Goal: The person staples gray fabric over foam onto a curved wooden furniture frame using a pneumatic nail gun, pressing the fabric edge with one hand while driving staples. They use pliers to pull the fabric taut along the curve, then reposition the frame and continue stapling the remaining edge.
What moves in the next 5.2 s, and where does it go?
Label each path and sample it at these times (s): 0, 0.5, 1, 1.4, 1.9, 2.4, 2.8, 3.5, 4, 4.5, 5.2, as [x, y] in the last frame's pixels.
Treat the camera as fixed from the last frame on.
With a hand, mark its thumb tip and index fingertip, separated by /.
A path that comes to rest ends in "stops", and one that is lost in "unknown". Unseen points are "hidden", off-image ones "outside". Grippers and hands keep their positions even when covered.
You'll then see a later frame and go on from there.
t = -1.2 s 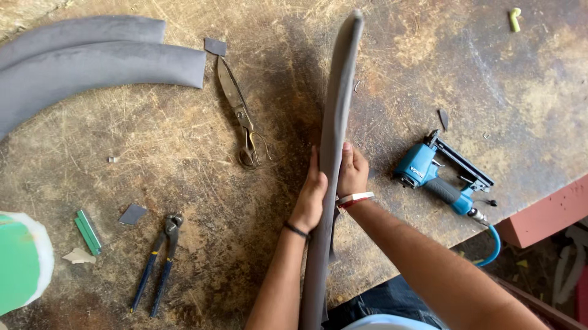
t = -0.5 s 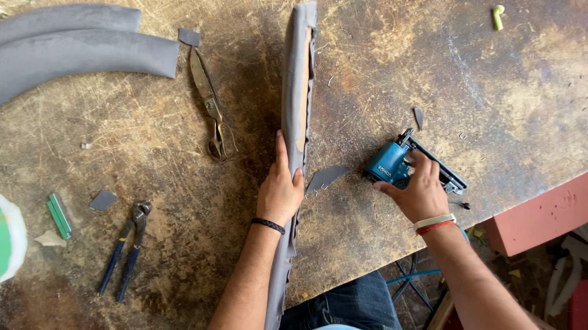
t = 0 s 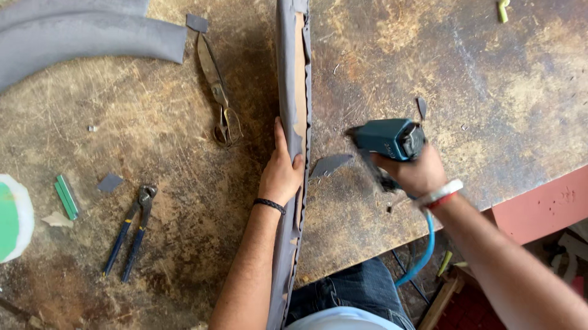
curved wooden frame covered in gray fabric: [293, 170] [295, 171] [294, 177] [301, 172] [300, 159] [304, 182] [307, 187] [301, 190] [315, 190] stops
blue pneumatic staple gun: [390, 151] [344, 143] [338, 171] [394, 136] [392, 135] [392, 135] [392, 135] [392, 135] [392, 135] [395, 76] [370, 127]
left hand: [301, 155]/[273, 117] [304, 168]/[276, 119] [313, 201]/[276, 129] [319, 186]/[289, 127] [304, 193]/[284, 138] [315, 209]/[289, 159] [316, 128]/[303, 95] [314, 122]/[291, 87] [327, 124]/[307, 85] [325, 121]/[305, 79] [332, 155]/[305, 88]
right hand: [371, 167]/[383, 144] [336, 161]/[343, 143] [337, 186]/[348, 173] [366, 148]/[380, 114] [309, 85]/[311, 88] [334, 90]/[326, 104] [343, 98]/[335, 111] [322, 98]/[315, 108] [367, 177]/[394, 148] [381, 97]/[387, 89] [363, 148]/[376, 143]

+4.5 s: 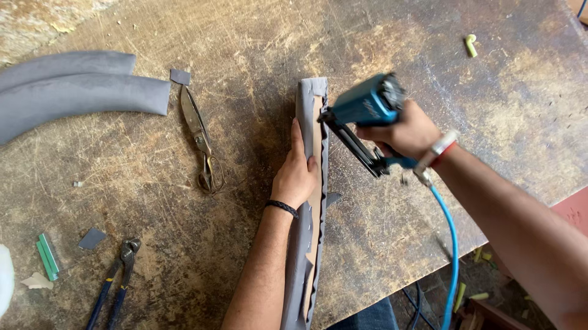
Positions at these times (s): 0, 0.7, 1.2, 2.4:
curved wooden frame covered in gray fabric: [306, 229] [305, 228] [304, 234] [228, 209]
blue pneumatic staple gun: [369, 119] [353, 167] [353, 185] [422, 163]
left hand: [311, 160]/[289, 122] [321, 194]/[289, 131] [325, 224]/[289, 149] [215, 277]/[177, 251]
right hand: [362, 136]/[367, 127] [350, 186]/[364, 179] [352, 203]/[365, 197] [312, 185]/[298, 158]

